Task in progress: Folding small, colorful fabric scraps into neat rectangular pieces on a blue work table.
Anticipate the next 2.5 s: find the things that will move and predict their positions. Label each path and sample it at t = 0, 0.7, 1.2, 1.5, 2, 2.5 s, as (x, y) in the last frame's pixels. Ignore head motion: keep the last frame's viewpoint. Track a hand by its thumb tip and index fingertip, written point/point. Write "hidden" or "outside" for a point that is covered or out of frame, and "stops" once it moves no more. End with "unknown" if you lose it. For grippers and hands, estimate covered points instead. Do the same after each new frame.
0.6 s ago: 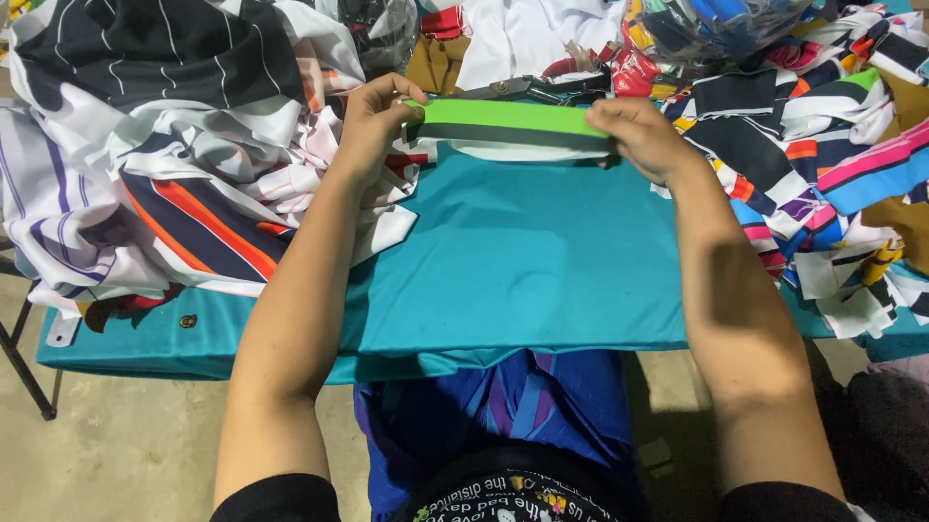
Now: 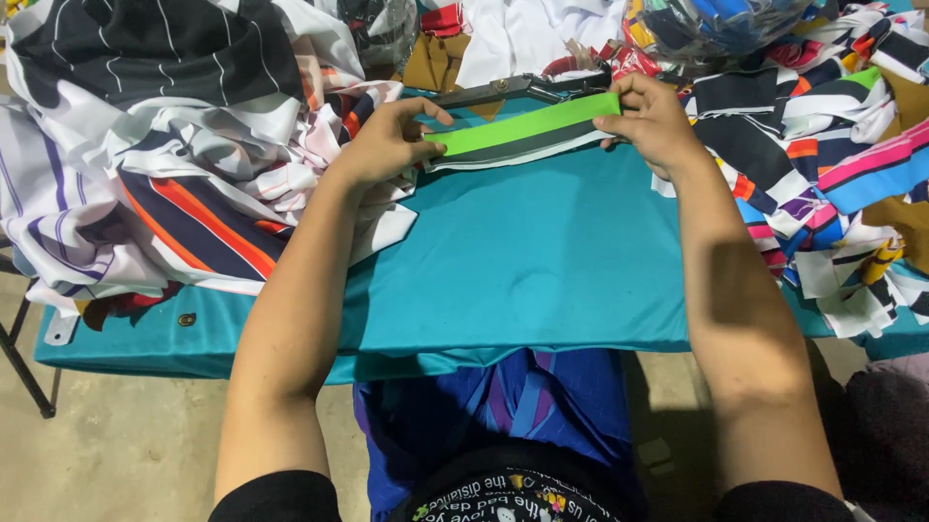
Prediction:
green, black and white fabric strip: (524, 132) (527, 144) (529, 148) (528, 150) stops
left hand: (445, 147)/(450, 126) (454, 156)/(450, 144) (449, 163)/(448, 153) (447, 166)/(451, 155) (453, 166)/(451, 157) (455, 168)/(453, 159)

